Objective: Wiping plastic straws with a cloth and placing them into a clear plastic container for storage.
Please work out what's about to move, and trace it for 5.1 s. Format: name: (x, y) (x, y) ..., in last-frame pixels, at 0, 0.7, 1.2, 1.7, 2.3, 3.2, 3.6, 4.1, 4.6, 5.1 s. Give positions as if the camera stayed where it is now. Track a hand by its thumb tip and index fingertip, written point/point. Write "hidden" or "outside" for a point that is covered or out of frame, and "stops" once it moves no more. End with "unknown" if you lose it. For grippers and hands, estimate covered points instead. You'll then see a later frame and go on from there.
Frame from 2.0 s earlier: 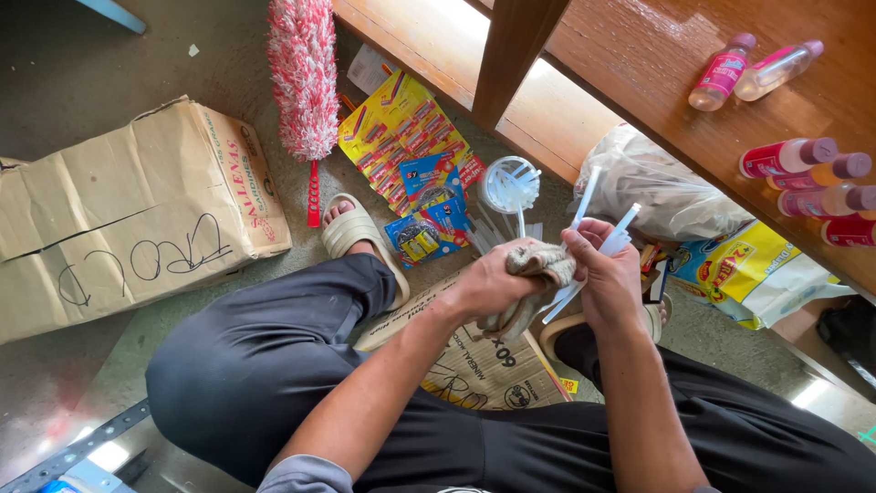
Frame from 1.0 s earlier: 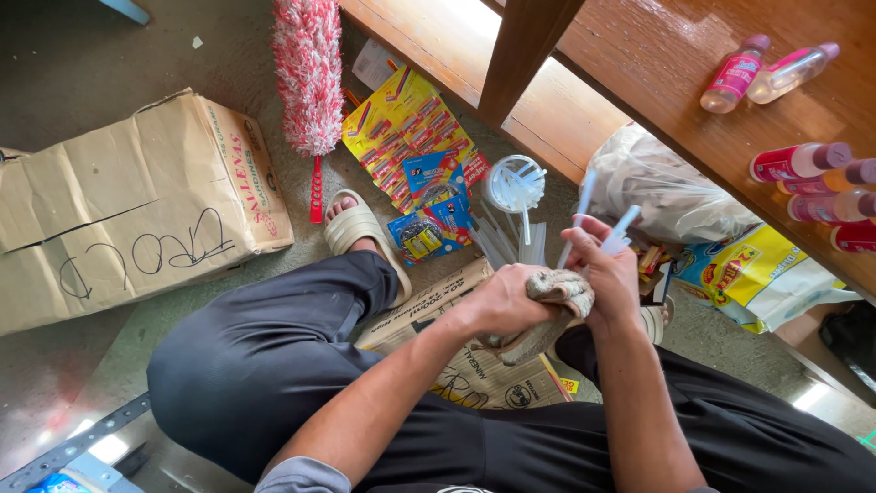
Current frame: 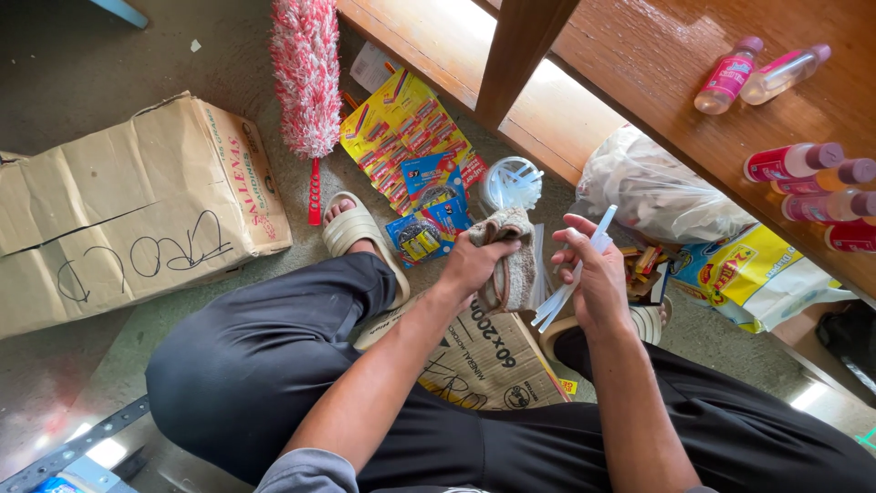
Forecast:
beige cloth: (509, 257) (552, 286) (546, 284) (544, 286) (506, 268) (544, 273) (512, 251) (486, 224) (518, 276) (507, 255)
bunch of translucent plastic straws: (578, 267) (589, 233) (577, 239) (585, 238) (586, 266) (591, 242) (585, 259) (558, 263) (588, 256) (576, 289)
left hand: (516, 244)/(520, 235) (563, 301)/(562, 270) (557, 291)/(554, 271) (555, 290)/(558, 267) (512, 250)/(514, 243) (552, 263)/(554, 256) (517, 238)/(520, 231) (498, 207)/(503, 200) (533, 269)/(536, 256) (507, 227)/(511, 231)
right hand: (573, 230)/(568, 218) (586, 227)/(579, 214) (579, 228)/(571, 218) (580, 230)/(572, 223) (584, 227)/(576, 224) (577, 231)/(573, 223) (591, 222)/(586, 214) (558, 234)/(547, 228) (611, 219)/(612, 206) (586, 227)/(584, 212)

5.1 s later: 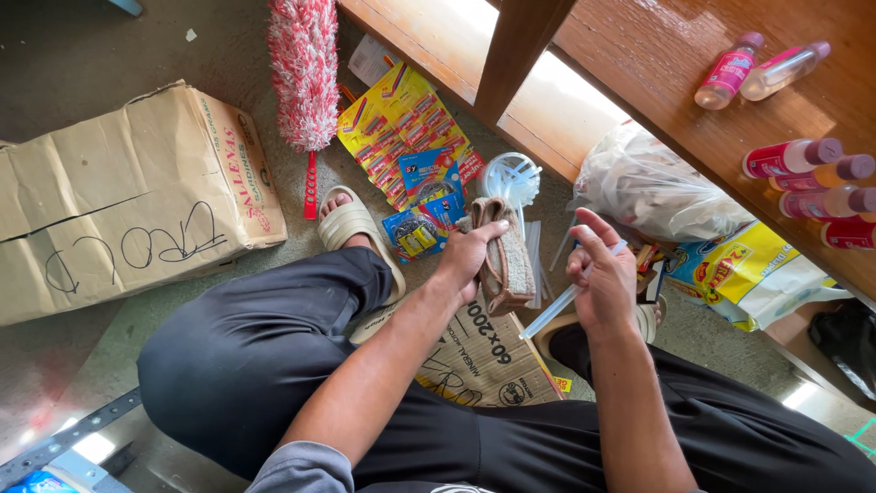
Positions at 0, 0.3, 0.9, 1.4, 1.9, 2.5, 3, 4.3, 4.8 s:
beige cloth: (504, 255) (508, 257) (506, 271) (484, 239) (539, 285) (516, 270) (529, 295) (514, 266) (528, 280)
bunch of translucent plastic straws: (572, 290) (566, 294) (539, 282) (561, 270) (595, 232) (602, 241) (592, 220) (580, 231) (596, 214)
left hand: (504, 227)/(507, 231) (511, 229)/(513, 225) (512, 246)/(516, 243) (478, 210)/(481, 200) (550, 282)/(563, 261) (533, 252)/(529, 238) (550, 283)/(554, 271) (525, 242)/(527, 232) (546, 271)/(547, 261)
right hand: (584, 228)/(581, 214) (567, 233)/(565, 218) (518, 237)/(521, 232) (539, 215)/(539, 209) (612, 222)/(607, 197) (620, 199)/(607, 195) (596, 205)/(579, 209) (586, 212)/(585, 199) (603, 209)/(598, 203)

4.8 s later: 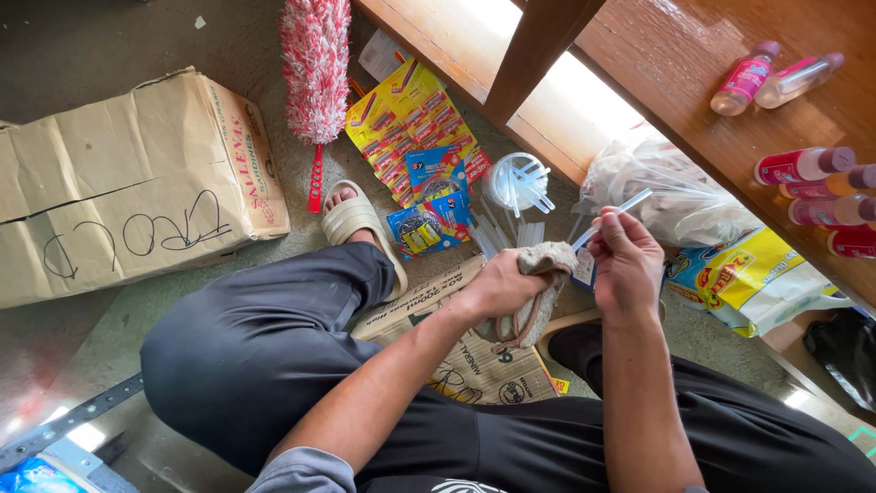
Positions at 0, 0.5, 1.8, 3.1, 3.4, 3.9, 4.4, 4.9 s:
beige cloth: (538, 285) (526, 251) hidden hidden (562, 323) stops
clear plastic jar: (516, 183) (516, 183) (516, 183) hidden (303, 254) (613, 218) (668, 230) (659, 232)
left hand: (554, 276)/(554, 267) (540, 234)/(537, 223) (536, 308)/(524, 285) (212, 329)/(211, 317) (298, 215)/(302, 203) (670, 261)/(676, 190) (685, 309)/(682, 216) (703, 294)/(738, 246)
right hand: (612, 217)/(608, 211) (545, 241)/(539, 238) (527, 200)/(536, 186) (287, 396)/(277, 389) (371, 239)/(378, 234) (757, 220)/(650, 178) (814, 258)/(720, 195) (810, 264)/(705, 194)

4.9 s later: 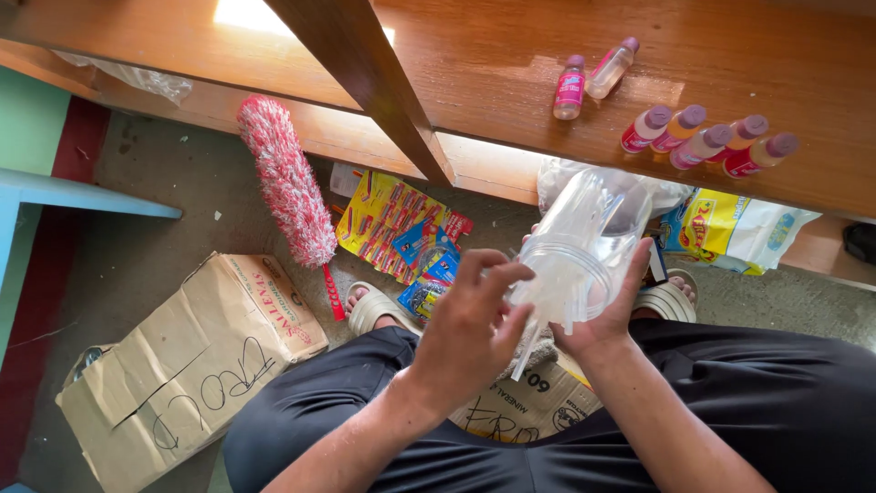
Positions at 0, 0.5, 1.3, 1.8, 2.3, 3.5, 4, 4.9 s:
left hand: (536, 317)/(532, 277) (564, 326)/(557, 286) (566, 340)/(568, 323) (536, 314)/(548, 291) (545, 361)/(569, 335) (536, 365)/(555, 333) (547, 325)/(551, 309) (557, 305)/(558, 271)
right hand: (656, 242)/(567, 215) (651, 246)/(564, 217) (656, 240)/(566, 215) (670, 230)/(575, 203) (668, 231)/(578, 203) (669, 232)/(579, 204) (654, 232)/(560, 212) (663, 237)/(587, 201)

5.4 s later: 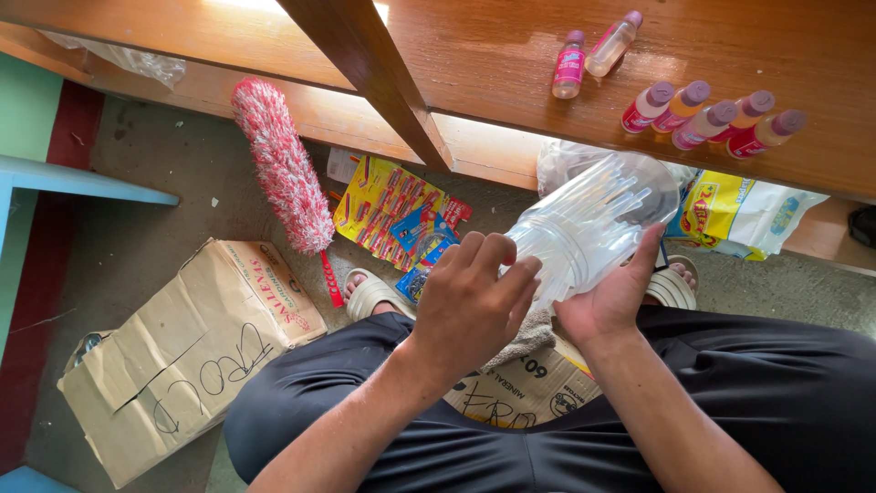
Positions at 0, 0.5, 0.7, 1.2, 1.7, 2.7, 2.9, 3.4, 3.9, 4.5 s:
left hand: (533, 283)/(532, 263) (528, 269)/(502, 280) (521, 272)/(502, 262) (539, 298)/(515, 281) (534, 297)/(526, 275) (521, 295)/(489, 283) (516, 293)/(484, 281) (512, 282)/(491, 268) (515, 279)/(487, 259) (527, 301)/(505, 229)
right hand: (666, 227)/(591, 190) (680, 230)/(612, 183) (674, 232)/(605, 185) (672, 239)/(605, 192) (676, 235)/(606, 187) (666, 230)/(593, 195) stops

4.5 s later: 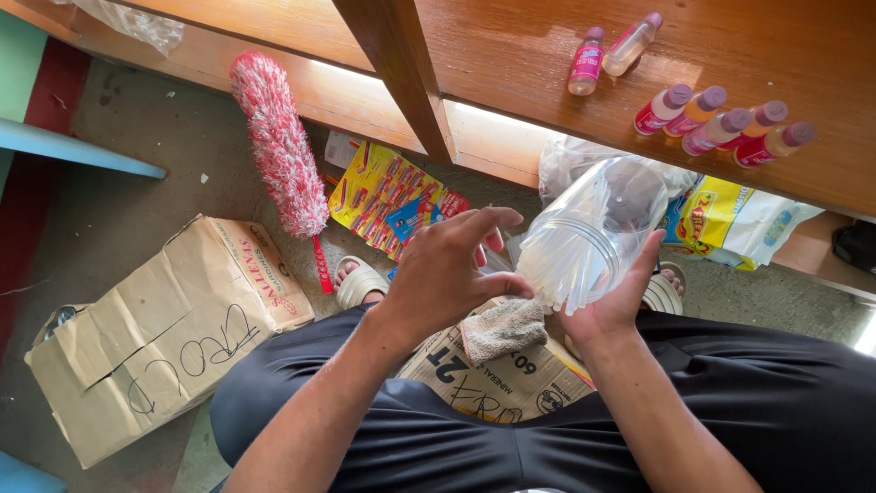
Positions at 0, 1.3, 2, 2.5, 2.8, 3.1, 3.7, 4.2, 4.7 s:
clear plastic jar: (597, 229) (603, 228) (623, 237) (559, 223) (569, 225) (586, 229) (579, 224) (576, 229) (589, 228)
left hand: (536, 294)/(517, 223) (537, 312)/(535, 300) (566, 283)/(552, 207) (538, 276)/(506, 204) (528, 290)/(531, 209) (573, 315)/(537, 209) (535, 268)/(516, 262) (534, 274)/(516, 279) (536, 276)/(513, 275)
right hand: (667, 232)/(597, 200) (674, 236)/(600, 197) (686, 237)/(586, 200) (631, 224)/(559, 200) (629, 229)/(548, 209) (655, 230)/(563, 205) (631, 231)/(559, 214) (626, 238)/(552, 218) (627, 230)/(565, 211)

